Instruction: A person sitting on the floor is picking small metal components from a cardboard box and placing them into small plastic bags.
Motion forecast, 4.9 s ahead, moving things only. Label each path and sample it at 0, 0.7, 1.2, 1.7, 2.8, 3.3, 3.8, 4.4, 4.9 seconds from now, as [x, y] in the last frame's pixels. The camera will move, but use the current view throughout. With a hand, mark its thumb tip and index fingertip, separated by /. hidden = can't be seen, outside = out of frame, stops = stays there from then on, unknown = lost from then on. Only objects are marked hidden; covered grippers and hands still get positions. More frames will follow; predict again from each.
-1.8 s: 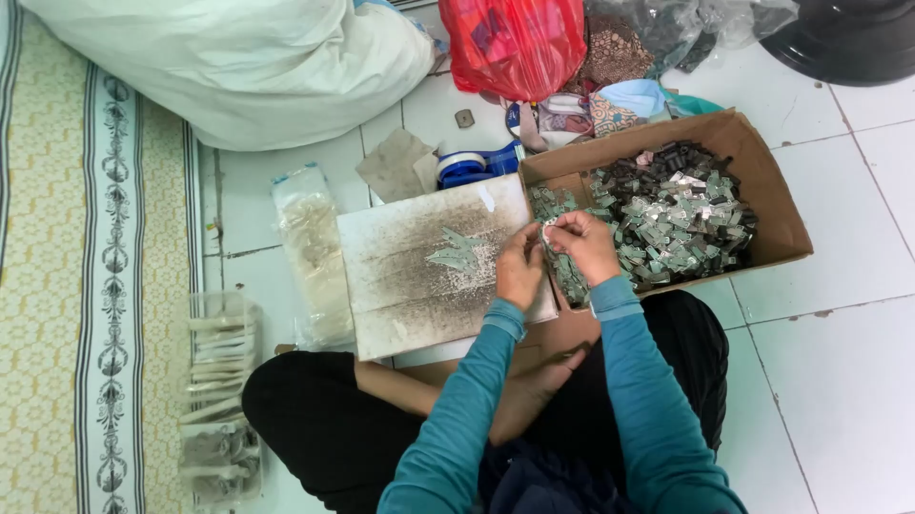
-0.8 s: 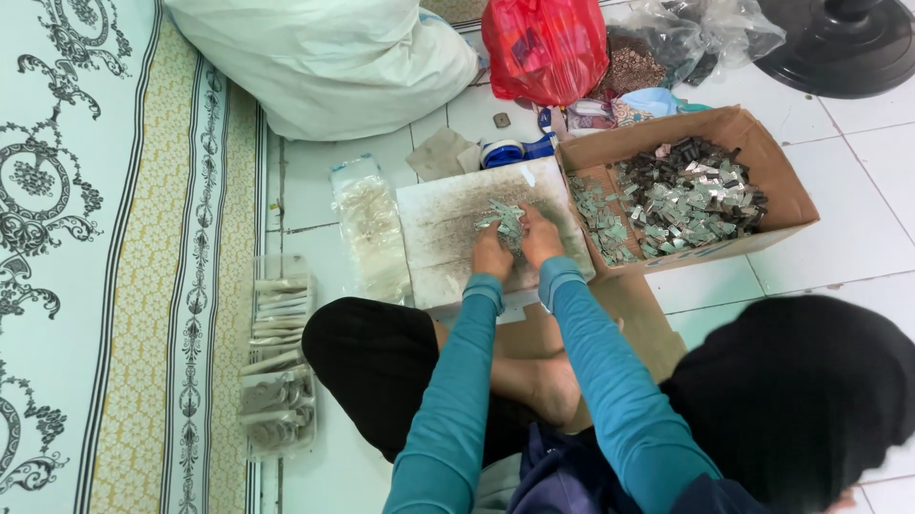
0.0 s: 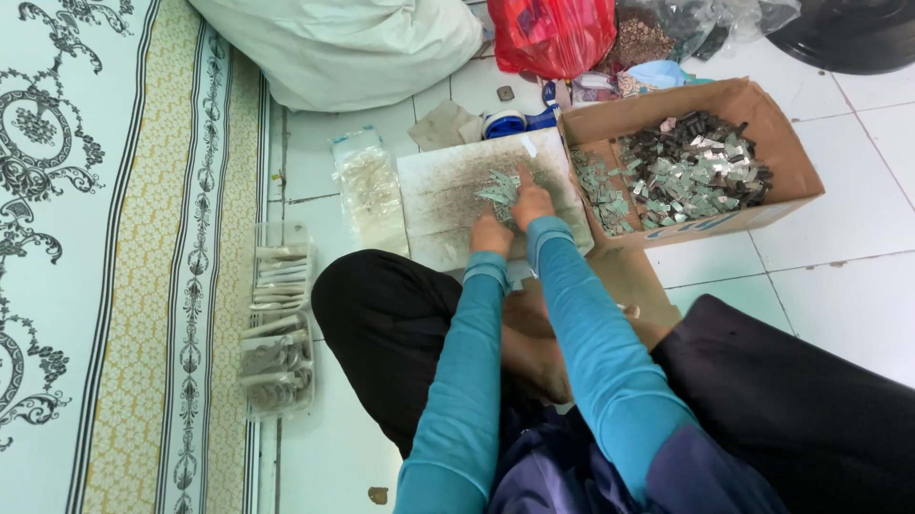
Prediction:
left hand: [500, 232]/[487, 210] [519, 201]/[506, 175] [584, 178]/[592, 163] [574, 158]/[578, 141] [528, 148]/[531, 124] [588, 168]/[599, 148] [577, 140]/[584, 127] [577, 145]/[587, 132] [521, 149]/[515, 132]
right hand: [520, 206]/[523, 167] [554, 163]/[550, 145] [606, 175]/[599, 171] [594, 183]/[589, 186] [599, 122]/[597, 116] [592, 206]/[590, 206] [589, 181]/[587, 182] [592, 176]/[593, 174] [529, 157]/[528, 148]

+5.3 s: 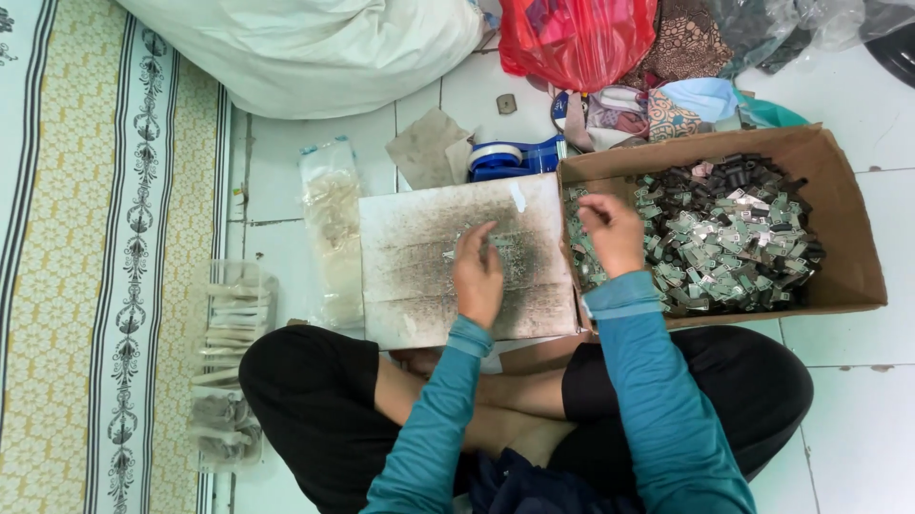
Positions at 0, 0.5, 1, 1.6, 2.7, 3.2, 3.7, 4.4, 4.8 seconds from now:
small clear plastic bag: hidden hidden hidden hidden hidden [332, 264] [275, 236] [373, 257] [424, 290]
left hand: [492, 247]/[494, 222] [584, 242]/[592, 222] [580, 232]/[580, 206] [560, 230]/[560, 211] [328, 254]/[313, 254] [311, 260]/[316, 257] [229, 234]/[237, 214] [305, 250]/[286, 255] [415, 252]/[402, 217]
right hand: [582, 215]/[581, 204] [589, 246]/[589, 242] [603, 241]/[600, 225] [569, 246]/[570, 230] [377, 274]/[367, 269] [380, 274]/[367, 271] [378, 269]/[366, 265] [421, 247]/[420, 248] [416, 275]/[423, 271]

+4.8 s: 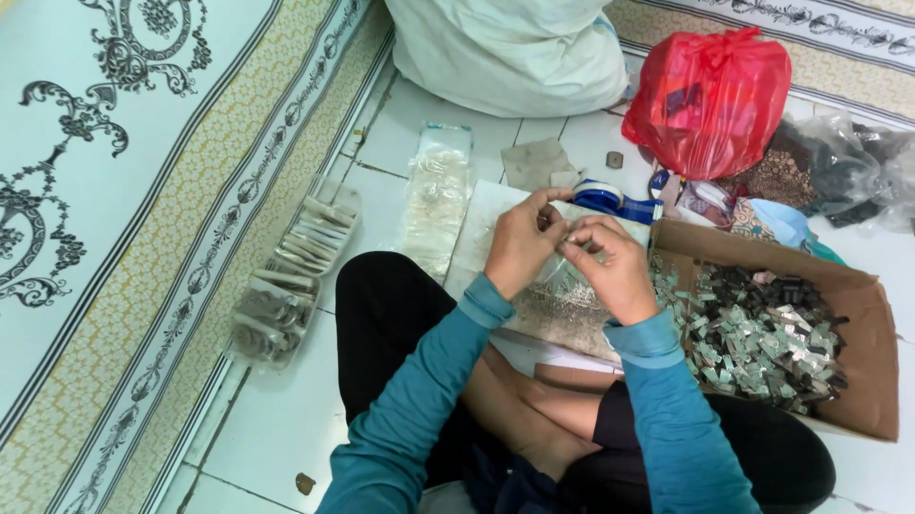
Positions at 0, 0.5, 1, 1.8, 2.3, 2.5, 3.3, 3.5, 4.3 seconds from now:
small clear plastic bag: [560, 260] [575, 239] [551, 241] [563, 233] [560, 202] [556, 238] [569, 219] [583, 208] [573, 253]
left hand: [569, 226]/[572, 194] [546, 220]/[570, 220] [532, 219]/[553, 207] [549, 206]/[568, 197] [540, 172]/[571, 152] [546, 217]/[562, 205] [539, 205]/[567, 180] [546, 197]/[574, 162] [554, 236]/[572, 221]
right hand: [560, 245]/[569, 244] [597, 213]/[598, 214] [555, 272]/[566, 260] [600, 200]/[605, 181] [572, 278]/[577, 266] [579, 277]/[584, 274] [594, 237]/[593, 228] [575, 254]/[583, 242] [606, 221]/[619, 211]

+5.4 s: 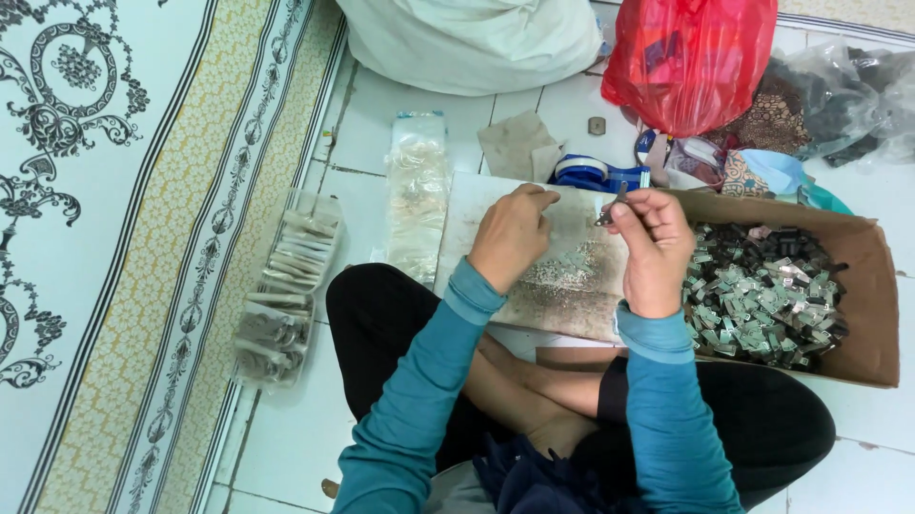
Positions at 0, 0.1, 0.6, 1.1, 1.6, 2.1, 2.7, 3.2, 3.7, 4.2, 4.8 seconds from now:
small clear plastic bag: [566, 228] [569, 227] [566, 217] [552, 235] [551, 223] [524, 229] [536, 220] [550, 215] [557, 206] [561, 188] [555, 193]
left hand: [539, 218]/[554, 195] [545, 217]/[559, 194] [532, 210]/[560, 169] [534, 213]/[550, 192] [521, 203]/[541, 174] [504, 197]/[514, 174] [514, 203]/[530, 176] [528, 204]/[545, 179] [532, 195]/[549, 172] [532, 176]/[555, 141] [532, 185]/[547, 161]
right hand: [618, 205]/[629, 194] [606, 198]/[616, 186] [560, 243]/[570, 227] [595, 227]/[598, 221] [587, 208]/[587, 199] [565, 253]/[568, 246] [569, 259]/[571, 248] [587, 244]/[586, 228] [596, 181]/[603, 158] [553, 245]/[560, 239] [605, 163]/[633, 138]

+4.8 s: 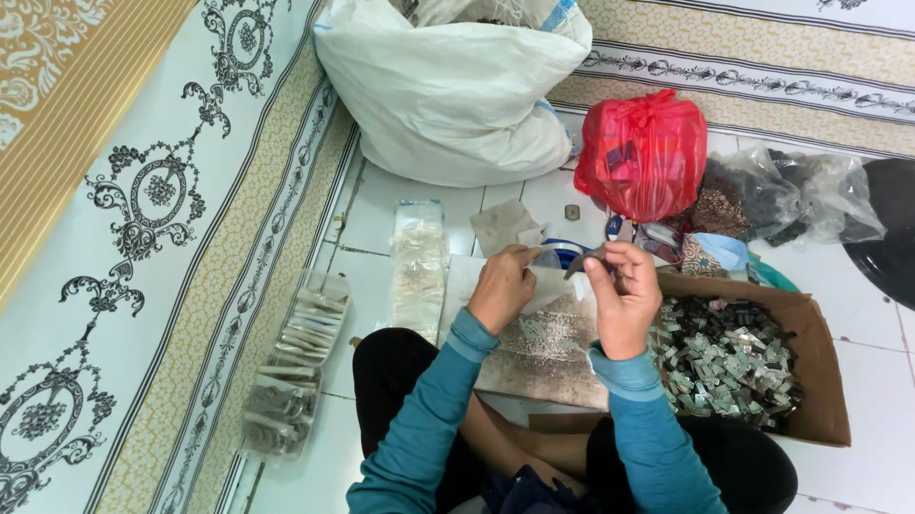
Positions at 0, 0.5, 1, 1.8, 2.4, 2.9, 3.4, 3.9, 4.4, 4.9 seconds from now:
small clear plastic bag: [549, 277] [554, 271] [553, 279] [543, 292] [534, 289] [533, 278] [547, 262] [559, 265] [564, 292] [558, 288]
left hand: [530, 271]/[541, 251] [531, 264]/[544, 236] [530, 274]/[539, 250] [523, 283]/[533, 260] [517, 271]/[528, 253] [522, 255]/[531, 236] [529, 240]/[538, 217] [538, 249]/[549, 224] [550, 278]/[560, 255] [542, 274]/[549, 250]
right hand: [589, 259]/[608, 241] [546, 323]/[554, 310] [565, 352]/[565, 341] [568, 269]/[574, 263] [539, 328]/[542, 322] [555, 245]/[563, 235] [525, 329]/[527, 315] [524, 341]/[526, 337] [592, 291]/[595, 282] [531, 323]/[554, 285]

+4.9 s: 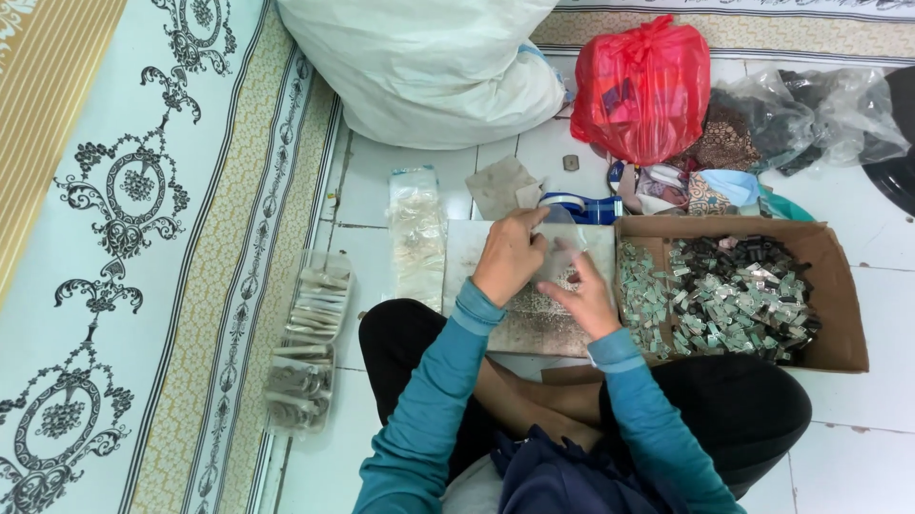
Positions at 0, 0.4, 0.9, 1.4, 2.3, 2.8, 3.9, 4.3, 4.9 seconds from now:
small clear plastic bag: [559, 247] [554, 238] [546, 318] [550, 333] [544, 203] [551, 256] [555, 326] [552, 326] [545, 324]
bunch of small metal plates: hidden [527, 240] [540, 258] [539, 272] [542, 227] [540, 237] [548, 264] stops
left hand: [541, 234]/[547, 208] [476, 225]/[480, 205] [546, 285]/[545, 263] [565, 315]/[565, 286] [476, 272]/[479, 260] [483, 274]/[486, 262] [542, 278]/[544, 260] [547, 279]/[545, 259] [550, 285]/[549, 265]
right hand: [535, 285]/[556, 244] [550, 242]/[549, 234] [549, 317]/[544, 311] [555, 335]/[551, 328] [561, 205]/[561, 202] [566, 279]/[567, 270] [571, 290]/[555, 255] [574, 286]/[561, 253] [577, 290]/[561, 267]

